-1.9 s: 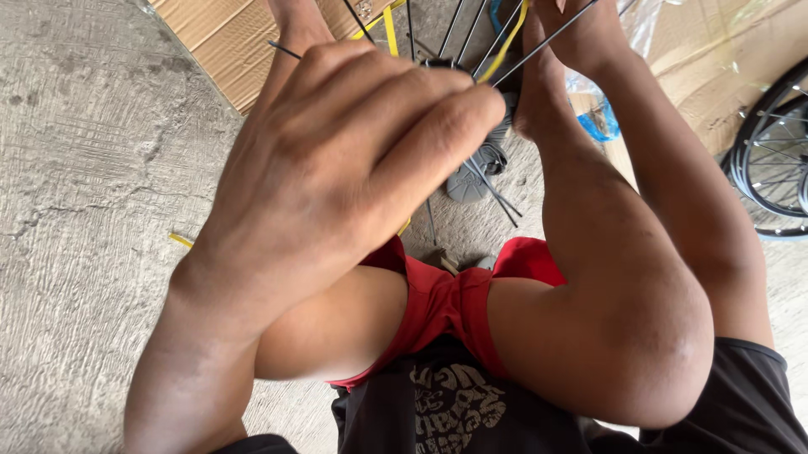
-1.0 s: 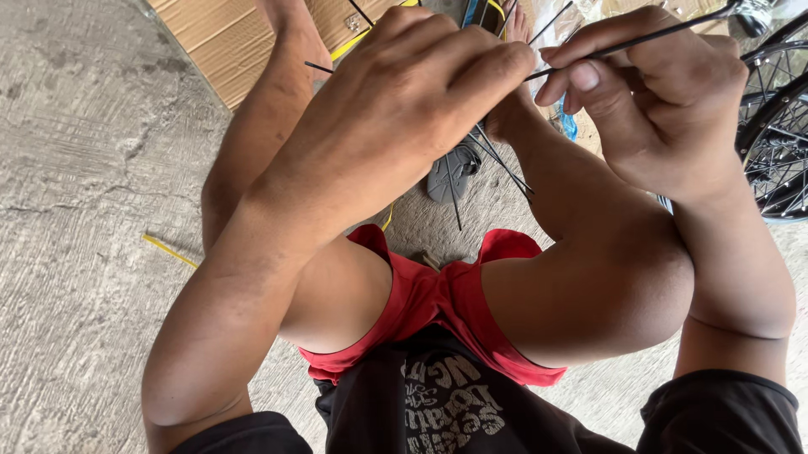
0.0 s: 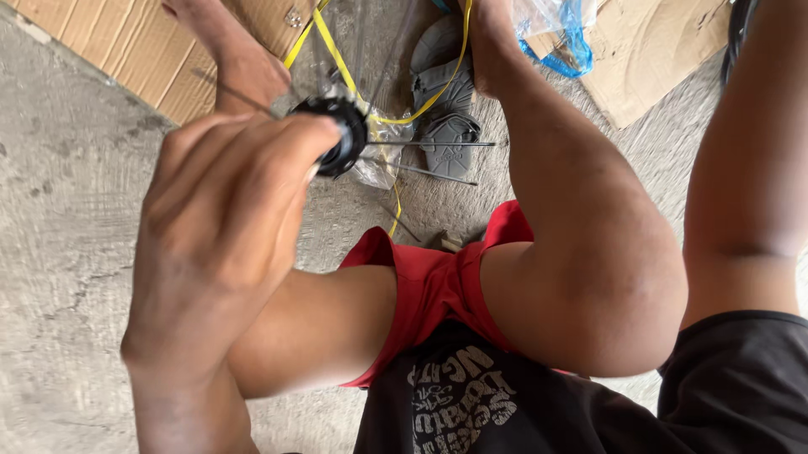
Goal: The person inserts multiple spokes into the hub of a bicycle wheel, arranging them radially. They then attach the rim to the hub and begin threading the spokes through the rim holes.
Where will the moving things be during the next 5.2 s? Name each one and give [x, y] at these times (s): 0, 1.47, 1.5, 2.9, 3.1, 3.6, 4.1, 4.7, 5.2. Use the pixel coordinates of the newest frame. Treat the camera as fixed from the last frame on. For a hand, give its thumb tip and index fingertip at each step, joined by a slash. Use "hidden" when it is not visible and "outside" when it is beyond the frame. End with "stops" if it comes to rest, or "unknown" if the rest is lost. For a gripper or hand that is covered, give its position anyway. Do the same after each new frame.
black wheel hub with spokes: [328, 136] [321, 123] [318, 126] [324, 168] [311, 174] [317, 165] [307, 161] [298, 176] [318, 176]
left hand: [311, 148]/[322, 117] [278, 120]/[267, 22] [277, 119]/[260, 20] [352, 142]/[340, 79] [361, 133]/[349, 87] [363, 133]/[361, 64] [345, 119]/[332, 72] [332, 136]/[313, 107] [340, 131]/[348, 106]
right hand: [530, 22]/[533, 18] outside outside [486, 111]/[501, 94] [467, 123]/[485, 106] [459, 106]/[461, 69] [420, 92]/[399, 62] [427, 94]/[411, 80] [481, 53]/[469, 14]

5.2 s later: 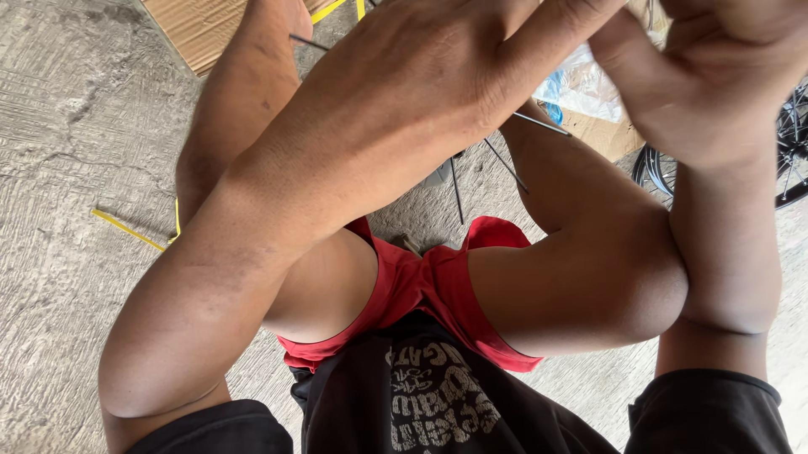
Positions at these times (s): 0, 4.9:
black wheel hub with spokes: [444, 78] [489, 89]
left hand: [464, 53]/outside [460, 57]/[460, 70]
right hand: [597, 35]/outside [525, 98]/[508, 68]

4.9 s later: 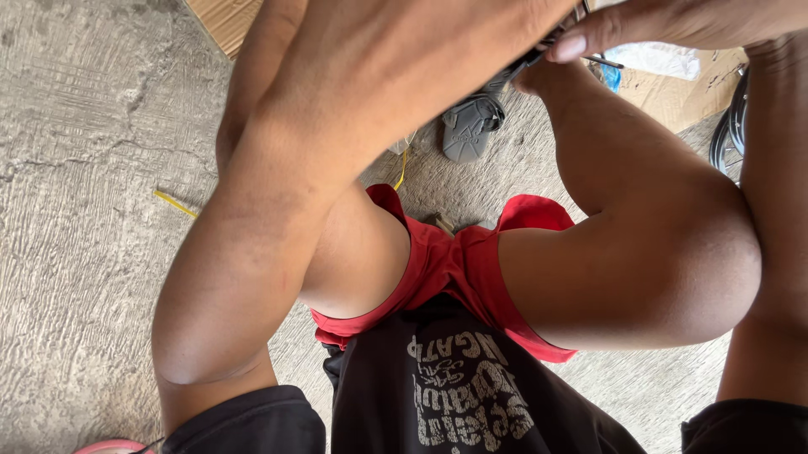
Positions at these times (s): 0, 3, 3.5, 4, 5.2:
black wheel hub with spokes: [518, 44] outside outside [480, 26] [468, 174]
right hand: [566, 52]/[547, 17] [527, 11]/[529, 33] outside/[544, 15] [569, 23]/[555, 4] [513, 142]/[532, 155]

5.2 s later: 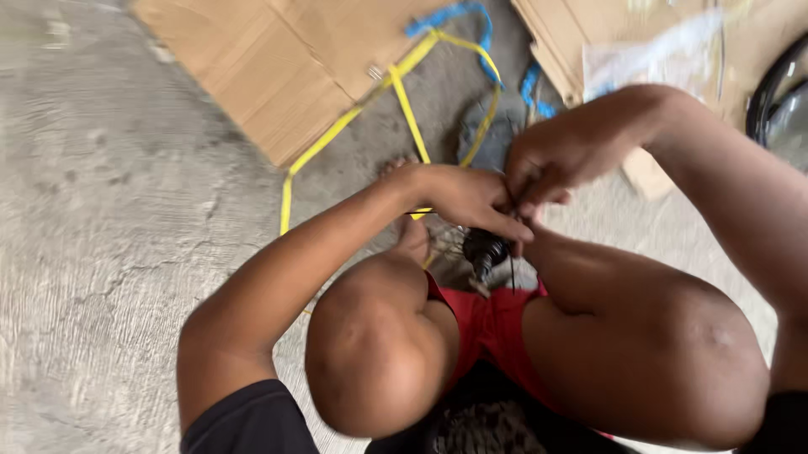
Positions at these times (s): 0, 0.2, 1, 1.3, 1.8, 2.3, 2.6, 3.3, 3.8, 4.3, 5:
black wheel hub with spokes: [486, 248] [480, 232] [443, 206] [464, 220] [447, 179] [454, 172] [452, 173] [455, 177] [486, 187] stops
black bicycle rim: hidden hidden outside [485, 58] [450, 159] [458, 153] [461, 148] [470, 148] [499, 141] [510, 168] [498, 168]
left hand: [523, 235]/[509, 245] [508, 217]/[499, 232] [453, 181]/[459, 203] [477, 198]/[484, 220] [449, 143]/[468, 175] [455, 137]/[474, 159] [455, 141]/[469, 150] [463, 149]/[461, 165] [501, 158]/[498, 168] [502, 150]/[494, 161] [502, 155]/[489, 167]
right hand: [519, 220]/[540, 226] [521, 155]/[523, 153] outside [586, 69]/[584, 55] [530, 145]/[525, 138] [546, 142]/[541, 134] [548, 142]/[545, 136] [559, 145]/[553, 141] [572, 171]/[572, 161] [583, 172]/[579, 166] [585, 132]/[586, 124]

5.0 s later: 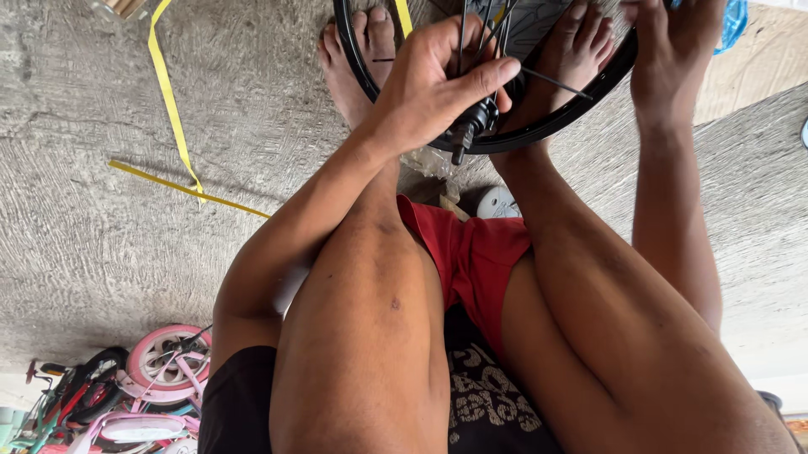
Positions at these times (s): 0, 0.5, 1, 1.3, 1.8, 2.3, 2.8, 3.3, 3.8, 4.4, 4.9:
black wheel hub with spokes: [476, 113] [475, 122] [478, 108] [479, 110] [478, 99] [473, 119] [476, 117] [477, 110] [481, 107] [484, 101] [487, 101]
black bicycle rim: [495, 32] outside outside outside outside [491, 2] [470, 30] [472, 3] stops
left hand: [510, 66]/[484, 75] [508, 76]/[488, 80] [505, 53]/[491, 63] [511, 59]/[494, 68] [507, 50]/[495, 59] [505, 66]/[493, 72] [509, 65]/[496, 71] [504, 63]/[507, 68] [501, 64]/[508, 67] [499, 52]/[511, 64] [492, 47]/[505, 70]
right hand: outside outside [584, 85]/[576, 88] [569, 112]/[538, 114] outside outside outside outside [503, 32]/[510, 22] [513, 22]/[516, 12] [523, 26]/[523, 17]

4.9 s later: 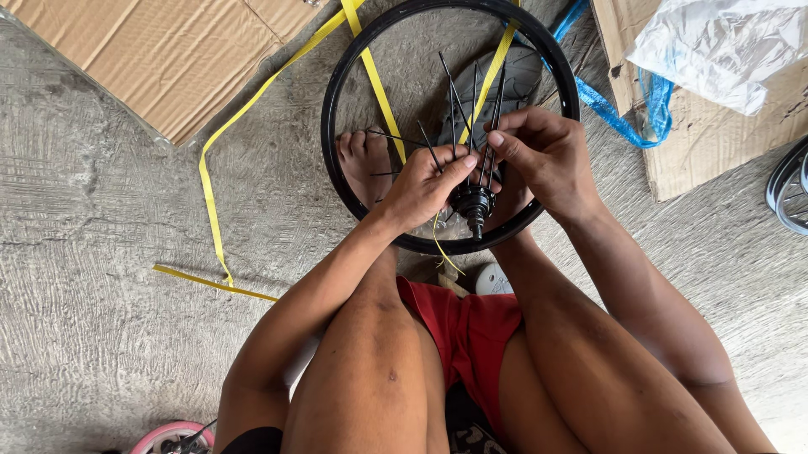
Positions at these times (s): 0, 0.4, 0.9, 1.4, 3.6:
black wheel hub with spokes: [473, 199] [467, 194] [478, 203] [471, 206] [474, 218]
black bicycle rim: [449, 124] [449, 124] [449, 124] [449, 124] [477, 133]
left hand: [472, 158]/[486, 174] [467, 152]/[481, 155] [416, 158]/[421, 158] [400, 86]/[382, 68] [489, 194]/[487, 198]
right hand: [495, 142]/[495, 134] [499, 134]/[501, 131] [512, 161]/[516, 161] [491, 169]/[495, 165] [597, 61]/[606, 85]

